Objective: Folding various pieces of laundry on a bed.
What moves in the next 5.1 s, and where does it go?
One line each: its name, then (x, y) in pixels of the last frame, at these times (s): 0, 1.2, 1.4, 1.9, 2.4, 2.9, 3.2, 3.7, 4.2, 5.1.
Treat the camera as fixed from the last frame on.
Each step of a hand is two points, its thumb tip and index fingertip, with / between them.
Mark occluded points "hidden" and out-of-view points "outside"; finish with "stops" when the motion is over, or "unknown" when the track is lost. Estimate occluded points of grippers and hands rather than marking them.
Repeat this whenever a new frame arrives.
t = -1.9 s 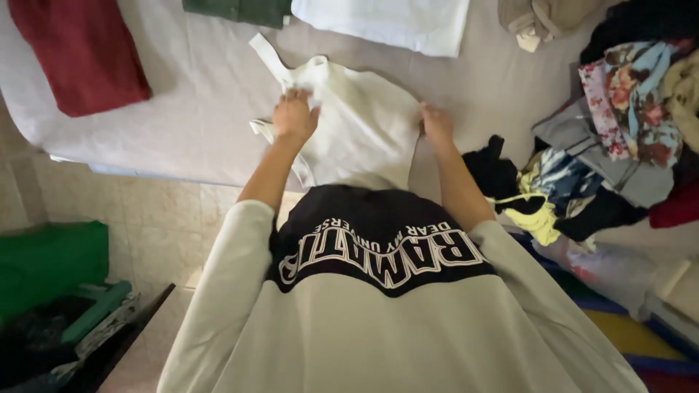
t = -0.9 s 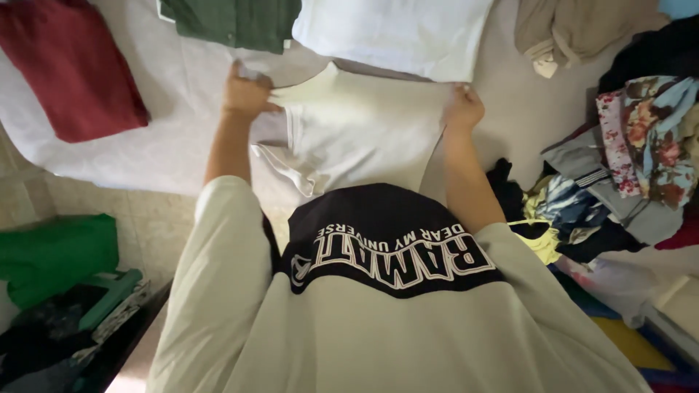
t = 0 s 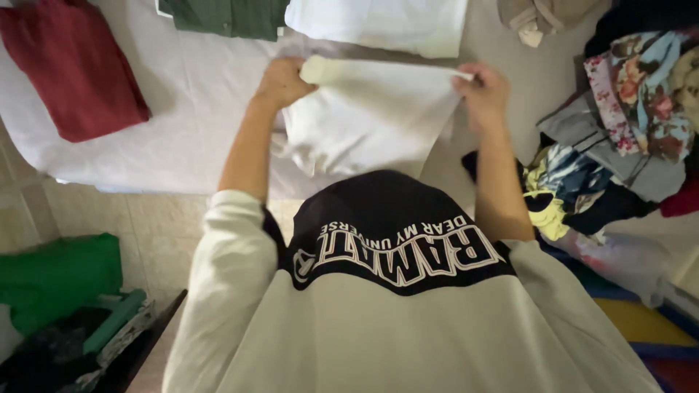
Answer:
white tank top: (369, 118) (358, 118) (358, 121) (355, 137) (356, 141) (355, 144) (367, 148) (368, 141) (370, 141) (353, 160)
left hand: (314, 89)/(309, 73) (287, 145)/(283, 149) (295, 167)/(286, 157) (262, 177)/(257, 172) (292, 187)/(275, 170) (269, 138)/(270, 126) (330, 98)/(335, 87) (329, 102)/(321, 87) (321, 99)/(318, 91) (320, 158)/(327, 142)
right hand: (454, 82)/(461, 70) (426, 139)/(433, 135) (413, 155)/(425, 145) (408, 182)/(412, 167) (403, 180)/(419, 172) (419, 150)/(444, 138) (434, 114)/(435, 113) (433, 109)/(439, 108) (435, 104)/(437, 100) (393, 165)/(396, 143)

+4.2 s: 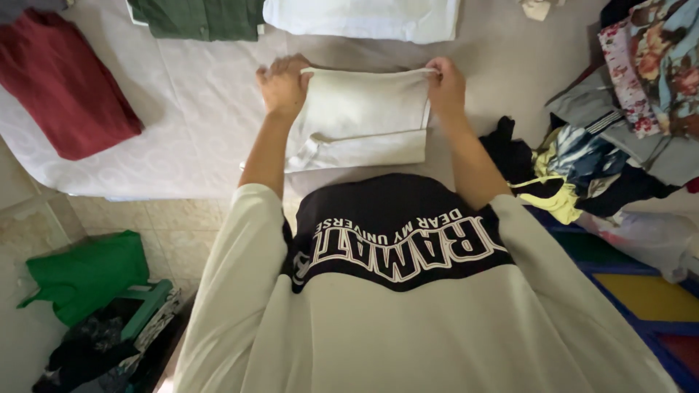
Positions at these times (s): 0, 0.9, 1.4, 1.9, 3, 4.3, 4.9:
white tank top: (363, 118) (348, 141) (346, 140) (348, 143) (267, 159) outside (92, 75)
left hand: (306, 77)/(302, 69) (312, 141)/(318, 123) (282, 113)/(281, 107) (338, 174)/(329, 132) (264, 165)/(278, 138) outside outside
right hand: (430, 71)/(432, 65) (390, 141)/(392, 118) (414, 124)/(424, 118) (404, 139)/(410, 132) (280, 193)/(276, 175) outside (350, 101)/(354, 93)

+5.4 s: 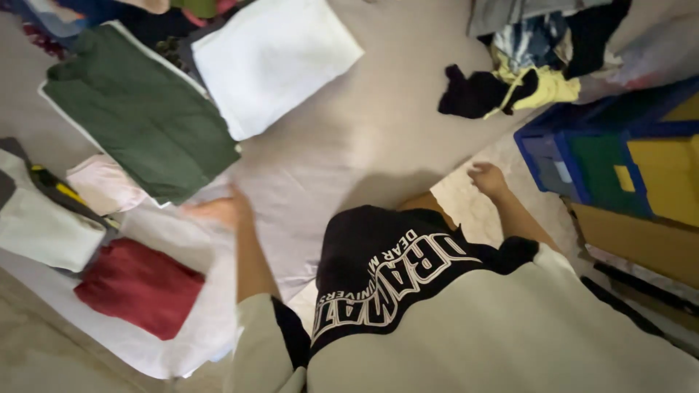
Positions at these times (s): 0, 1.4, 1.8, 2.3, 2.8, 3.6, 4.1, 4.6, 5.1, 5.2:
black sleeveless top: (476, 94) (505, 139) (487, 222) (473, 204) (472, 213) (481, 258) (549, 237) (411, 164) (388, 158) (385, 163)
left hand: (229, 183)/(183, 208) (469, 198)/(469, 181) (497, 236)/(490, 218) (439, 261)/(431, 253) (468, 241)/(458, 236) (490, 273)/(479, 273) (483, 286)/(477, 273) (345, 207)/(323, 208) (415, 219)/(411, 224) (410, 234)/(412, 237)
right hand: (469, 169)/(474, 162) (580, 102)/(549, 97) (489, 223)/(460, 192) (529, 127)/(504, 125) (483, 207)/(464, 169) (516, 241)/(506, 239) (632, 167)/(635, 178) unknown

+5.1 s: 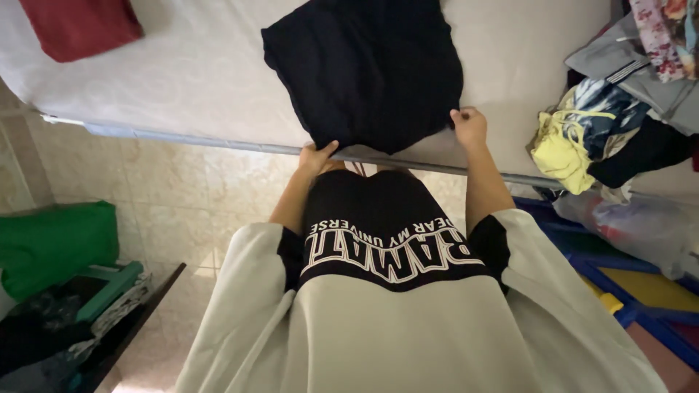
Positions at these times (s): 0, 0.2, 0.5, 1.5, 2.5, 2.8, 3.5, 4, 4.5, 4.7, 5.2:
black sleeveless top: (366, 71) (360, 73) (367, 84) (364, 80) (364, 83) (365, 95) (367, 125) (369, 128) (372, 119) (371, 102) (374, 76)
left hand: (334, 143)/(326, 145) (318, 151)/(316, 156) (313, 168)/(299, 170) (265, 55)/(257, 43) (279, 49)/(271, 43) (249, 67)/(247, 59) (348, 129)/(352, 105) (343, 127)/(339, 117) (330, 78)/(323, 78) (329, 47)/(321, 45) (293, 76)/(263, 58)
right hand: (453, 112)/(462, 111) (450, 136)/(458, 136) (449, 150)/(455, 146) outside (456, 1)/outside (469, 27)/(480, 19) (441, 116)/(437, 110) (434, 106)/(443, 99) (446, 66)/(460, 65) (455, 28)/(472, 25) (474, 32)/(474, 34)

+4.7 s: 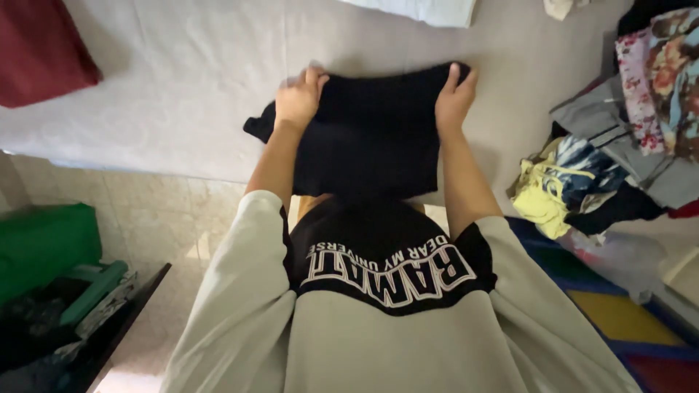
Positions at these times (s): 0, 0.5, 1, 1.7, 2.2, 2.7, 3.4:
black sleeveless top: (366, 133) (371, 108) (366, 101) (358, 89) (356, 92) (324, 106) (276, 120)
left hand: (326, 78)/(317, 75) (287, 105)/(256, 84) (310, 174)/(304, 155) (271, 136)/(274, 143) (272, 141)/(258, 133) (317, 116)/(312, 106) (226, 128)/(261, 88)
right hand: (454, 65)/(471, 62) (472, 70)/(472, 70) (437, 158)/(445, 159) (470, 76)/(460, 80) (444, 91)/(459, 84) (345, 131)/(350, 104) (288, 149)/(273, 125)

